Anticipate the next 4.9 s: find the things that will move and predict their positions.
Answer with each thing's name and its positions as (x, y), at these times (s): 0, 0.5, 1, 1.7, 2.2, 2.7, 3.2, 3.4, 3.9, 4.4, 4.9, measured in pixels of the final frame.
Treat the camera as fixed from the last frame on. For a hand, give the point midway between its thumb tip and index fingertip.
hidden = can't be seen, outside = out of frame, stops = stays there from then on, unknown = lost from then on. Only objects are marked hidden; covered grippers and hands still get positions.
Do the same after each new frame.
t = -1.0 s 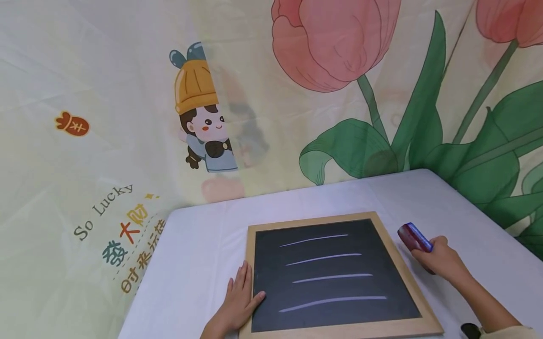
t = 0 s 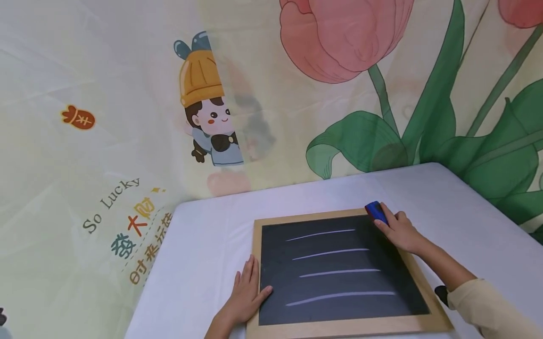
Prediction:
blue chalkboard eraser: (381, 218) (364, 223) (361, 225) (306, 231) (283, 236) (275, 238) (279, 238) (288, 236) (320, 229) (353, 225) (362, 224)
right hand: (379, 213) (361, 224) (357, 228) (302, 233) (277, 238) (269, 240) (275, 240) (284, 237) (317, 231) (351, 226) (360, 226)

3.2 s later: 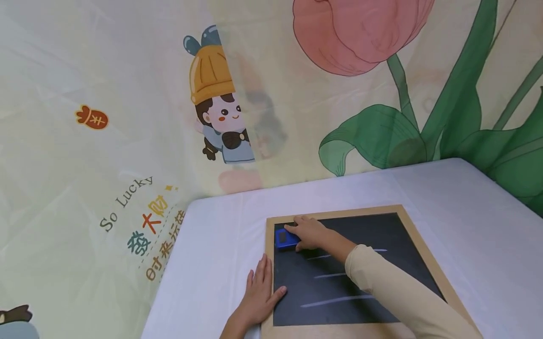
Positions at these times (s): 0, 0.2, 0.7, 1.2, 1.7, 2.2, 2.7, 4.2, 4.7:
blue chalkboard eraser: (292, 237) (301, 235) (334, 229) (369, 225) (379, 224) (380, 224) (390, 236) (343, 248) (307, 253)
right hand: (287, 239) (297, 237) (331, 231) (367, 226) (377, 226) (378, 225) (388, 239) (340, 250) (302, 255)

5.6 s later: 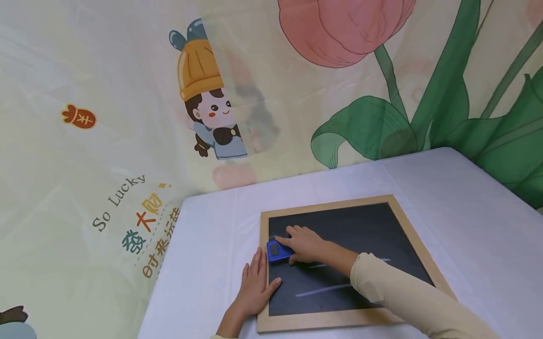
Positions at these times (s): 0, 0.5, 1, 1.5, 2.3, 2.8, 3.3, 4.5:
blue chalkboard eraser: (283, 249) (322, 243) (368, 234) (379, 231) (400, 249) (396, 251) (373, 251) (292, 268)
right hand: (280, 252) (320, 245) (367, 236) (377, 233) (399, 251) (395, 255) (370, 254) (288, 271)

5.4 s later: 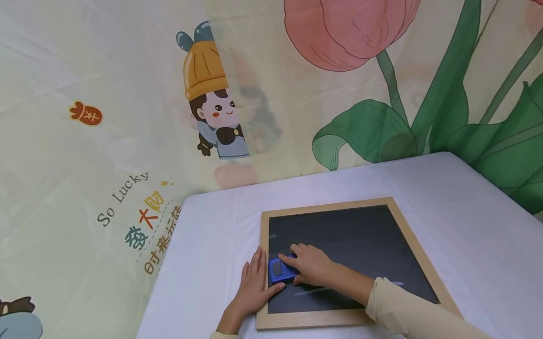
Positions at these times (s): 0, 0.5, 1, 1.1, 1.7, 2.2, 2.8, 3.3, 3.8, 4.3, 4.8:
blue chalkboard eraser: (287, 268) (325, 261) (369, 255) (378, 254) (385, 251) (403, 270) (377, 274) (313, 284) (289, 289) (285, 290) (294, 290)
right hand: (283, 271) (322, 263) (367, 259) (375, 257) (383, 254) (402, 274) (374, 278) (310, 287) (285, 293) (280, 294) (290, 290)

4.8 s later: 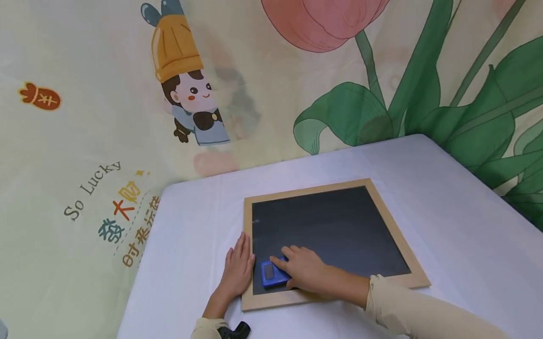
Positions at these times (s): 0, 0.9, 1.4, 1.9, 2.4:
blue chalkboard eraser: (278, 272) (365, 253) (374, 252) (394, 224) hidden
right hand: (274, 273) (363, 257) (371, 254) (389, 219) unknown

